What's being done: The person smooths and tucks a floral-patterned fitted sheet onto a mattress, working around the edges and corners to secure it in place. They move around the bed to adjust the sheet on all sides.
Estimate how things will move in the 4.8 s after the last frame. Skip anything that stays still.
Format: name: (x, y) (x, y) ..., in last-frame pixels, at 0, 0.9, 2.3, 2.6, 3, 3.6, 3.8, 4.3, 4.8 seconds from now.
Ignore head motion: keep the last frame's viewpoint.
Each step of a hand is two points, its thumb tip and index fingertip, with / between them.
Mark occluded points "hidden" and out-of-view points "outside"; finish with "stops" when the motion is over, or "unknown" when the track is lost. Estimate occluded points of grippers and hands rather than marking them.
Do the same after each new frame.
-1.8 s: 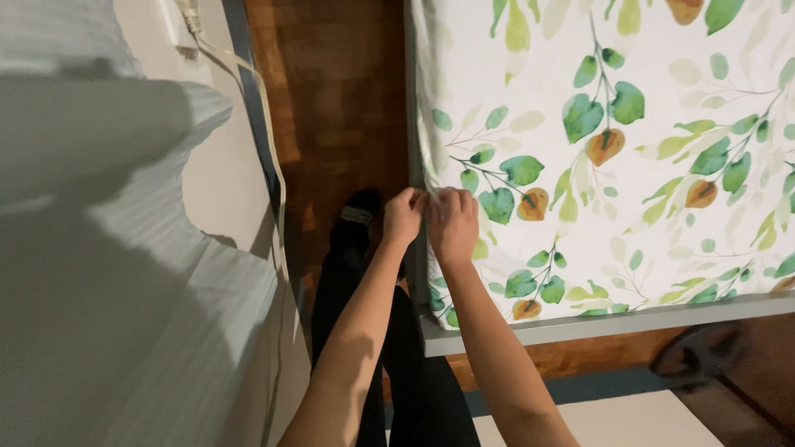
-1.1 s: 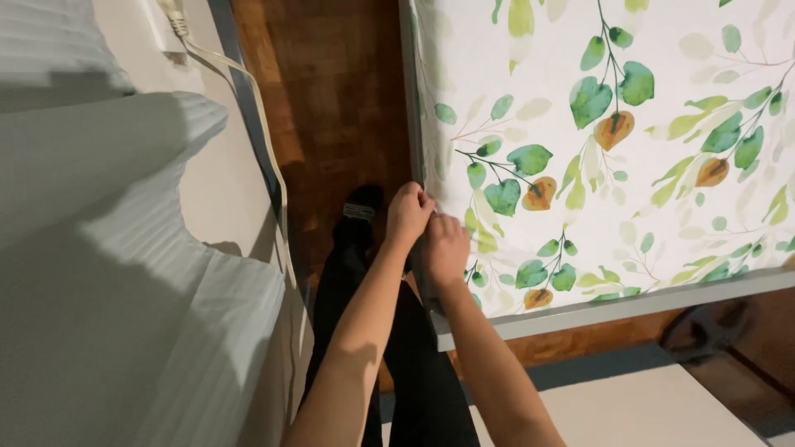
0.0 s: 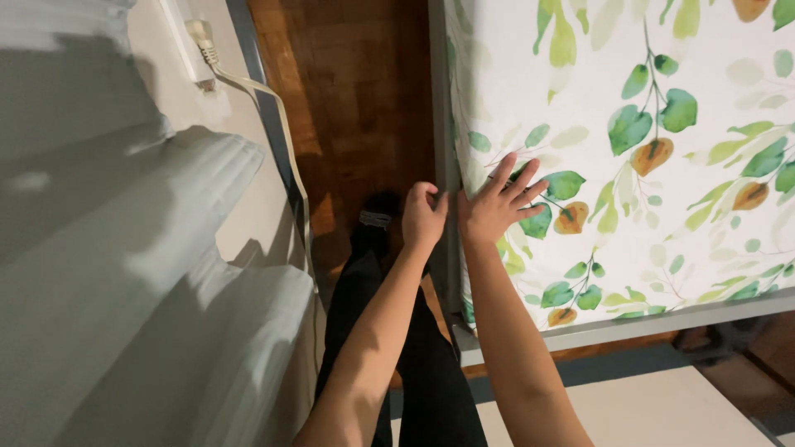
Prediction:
white leaf-patterned fitted sheet: (624, 159) (644, 150) (586, 317) (568, 364) (574, 358) (575, 354) (576, 349) (578, 337) (577, 332)
left hand: (446, 195)/(432, 193) (464, 152)/(449, 150) (450, 303)/(455, 305) (458, 369)/(449, 362) (461, 343)/(450, 339) (458, 333)/(451, 329) (455, 332)/(459, 333) (459, 312)/(447, 307) (463, 308)/(452, 304)
right hand: (465, 181)/(512, 155) (456, 208)/(517, 159) (460, 304)/(502, 281) (463, 353)/(493, 341) (462, 342)/(491, 337) (465, 342)/(500, 332) (460, 324)/(501, 319) (463, 320)/(499, 317) (462, 331)/(500, 314)

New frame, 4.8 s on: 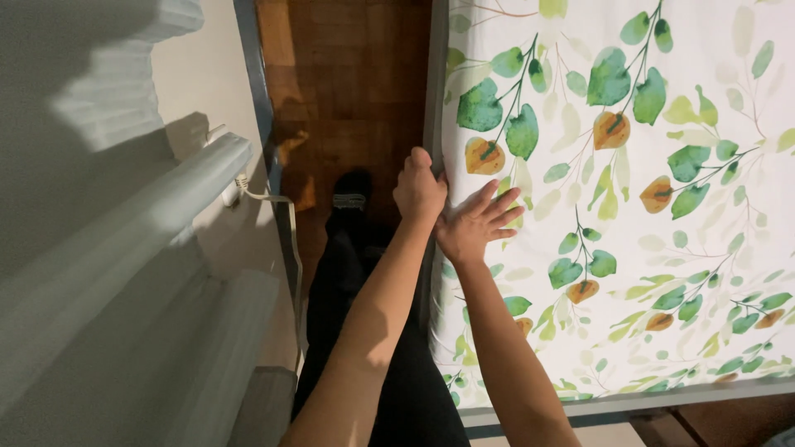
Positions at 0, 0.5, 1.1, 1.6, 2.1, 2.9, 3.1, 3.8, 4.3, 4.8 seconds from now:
white leaf-patterned fitted sheet: (615, 199) (609, 202) (613, 178) (618, 170) (615, 157) (630, 121) (632, 121) (658, 96) (711, 58) (719, 21)
left hand: (444, 174)/(428, 166) (429, 177)/(417, 165) (430, 160)/(408, 157) (448, 126)/(425, 116) (430, 119)/(425, 113) (448, 84)/(429, 80) (454, 80)/(438, 71) (440, 87)/(436, 84) (457, 30)/(439, 20) (464, 22)/(451, 6)
right hand: (439, 219)/(496, 183) (438, 168)/(503, 130) (452, 155)/(503, 120) (440, 151)/(505, 120) (447, 115)/(528, 87) (451, 107)/(528, 80) (446, 99)/(529, 80) (506, 44)/(539, 15) (499, 40)/(539, 4) (461, 64)/(531, 11)

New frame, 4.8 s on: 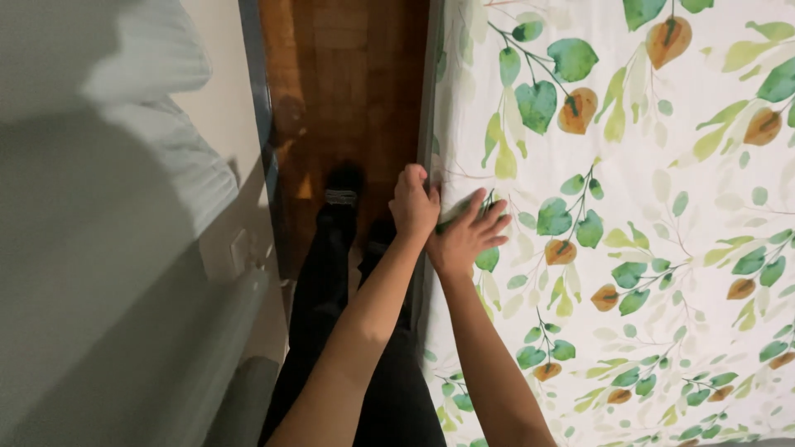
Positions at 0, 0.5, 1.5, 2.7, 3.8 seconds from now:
white leaf-patterned fitted sheet: (614, 221) (610, 196) (626, 170) (637, 119) (649, 103)
left hand: (435, 187)/(424, 177) (430, 169)/(416, 170) (428, 129)/(414, 125) (424, 112)/(422, 103) (442, 59)/(442, 51)
right hand: (432, 216)/(483, 192) (430, 172)/(488, 143) (438, 155)/(495, 115) (443, 101)/(511, 50) (454, 87)/(513, 55)

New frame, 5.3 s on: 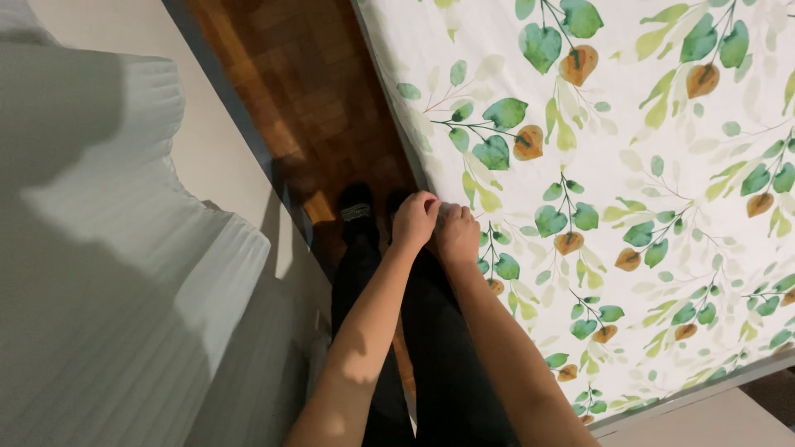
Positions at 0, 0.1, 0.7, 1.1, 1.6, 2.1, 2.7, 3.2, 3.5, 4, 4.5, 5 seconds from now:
white leaf-patterned fitted sheet: (602, 186) (604, 187) (606, 190) (611, 186) (613, 155) (587, 140) (588, 131) (584, 120) (580, 116) (568, 88) (574, 81) (593, 78)
left hand: (438, 203)/(434, 203) (440, 205)/(435, 205) (450, 221)/(445, 227) (450, 222)/(446, 228) (423, 152)/(418, 145) (414, 119)/(408, 116) (403, 122)/(398, 123) (400, 117)/(397, 119) (399, 117)/(398, 108) (396, 100)/(391, 96) (400, 112)/(400, 110) (409, 136)/(410, 140)
right hand: (443, 219)/(451, 217) (443, 221)/(450, 219) (454, 235)/(456, 234) (454, 235)/(456, 235) (454, 148)/(462, 134) (457, 98)/(460, 99) (416, 131)/(425, 119) (417, 127)/(416, 123) (411, 121)/(416, 123) (403, 99)/(433, 46) (404, 116)/(439, 53) (414, 153)/(427, 84)

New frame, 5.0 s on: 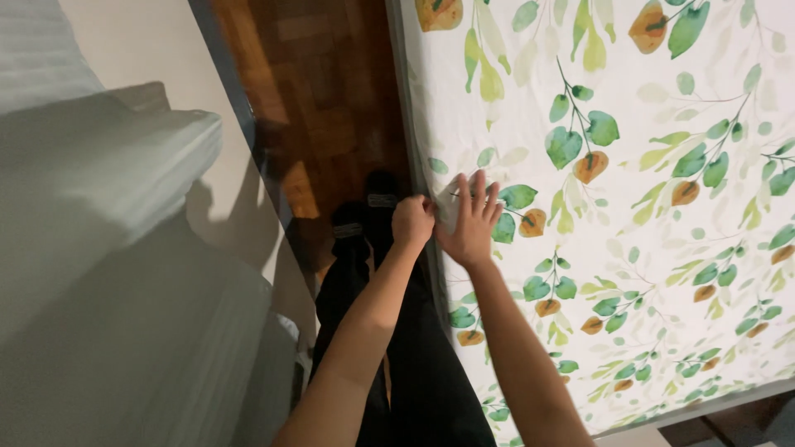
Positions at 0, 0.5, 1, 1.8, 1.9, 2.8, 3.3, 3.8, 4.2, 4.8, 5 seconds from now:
white leaf-patterned fitted sheet: (611, 209) (620, 205) (615, 180) (585, 390) (584, 388) (563, 365) (568, 355) (557, 360) (555, 347) (558, 341) (553, 339)
left hand: (431, 208)/(430, 209) (422, 201)/(435, 212) (431, 210)/(426, 195) (458, 365)/(449, 357) (459, 362)/(447, 351) (442, 360)/(435, 350) (450, 342)/(436, 326) (450, 345)/(432, 323) (441, 347)/(428, 333) (444, 309)/(428, 295) (447, 311)/(428, 291)
right hand: (436, 229)/(462, 174) (432, 202)/(478, 155) (422, 192)/(471, 141) (464, 379)/(491, 368) (460, 386)/(490, 367) (456, 358)/(479, 347) (455, 366)/(480, 343) (446, 349)/(472, 328) (450, 332)/(474, 316) (451, 337)/(476, 312) (448, 318)/(480, 301)

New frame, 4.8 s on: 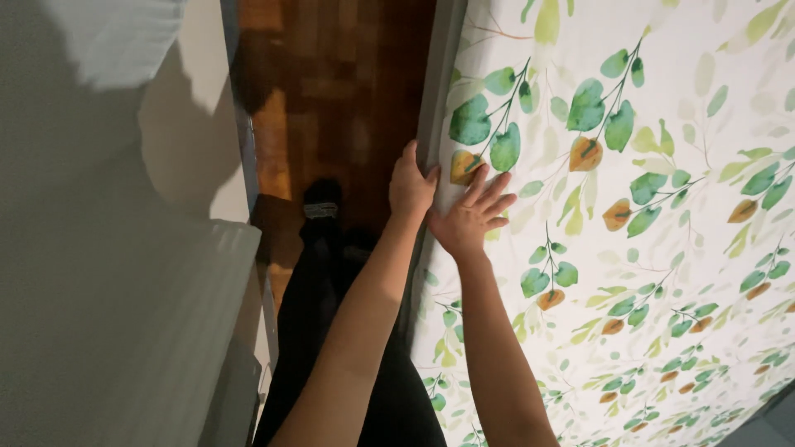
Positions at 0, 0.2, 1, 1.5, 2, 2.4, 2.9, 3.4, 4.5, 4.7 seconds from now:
white leaf-patterned fitted sheet: (614, 223) (613, 212) (624, 163) (632, 164) (630, 168) (649, 164) (660, 147) (686, 100) (714, 45) (727, 29)
left hand: (435, 167)/(414, 144) (440, 166)/(417, 134) (443, 153)/(421, 117) (444, 118)/(425, 108) (453, 105)/(436, 107) (451, 103)/(436, 70) (434, 123)/(429, 108) (463, 46)/(439, 21) (465, 6)/outside outside
right hand: (434, 215)/(489, 169) (444, 169)/(508, 139) (448, 143)/(515, 102) (444, 123)/(514, 105) (450, 113)/(516, 102) (446, 151)/(523, 102) (451, 101)/(527, 87) (460, 87)/(525, 82) (460, 88)/(536, 32) (469, 39)/outside

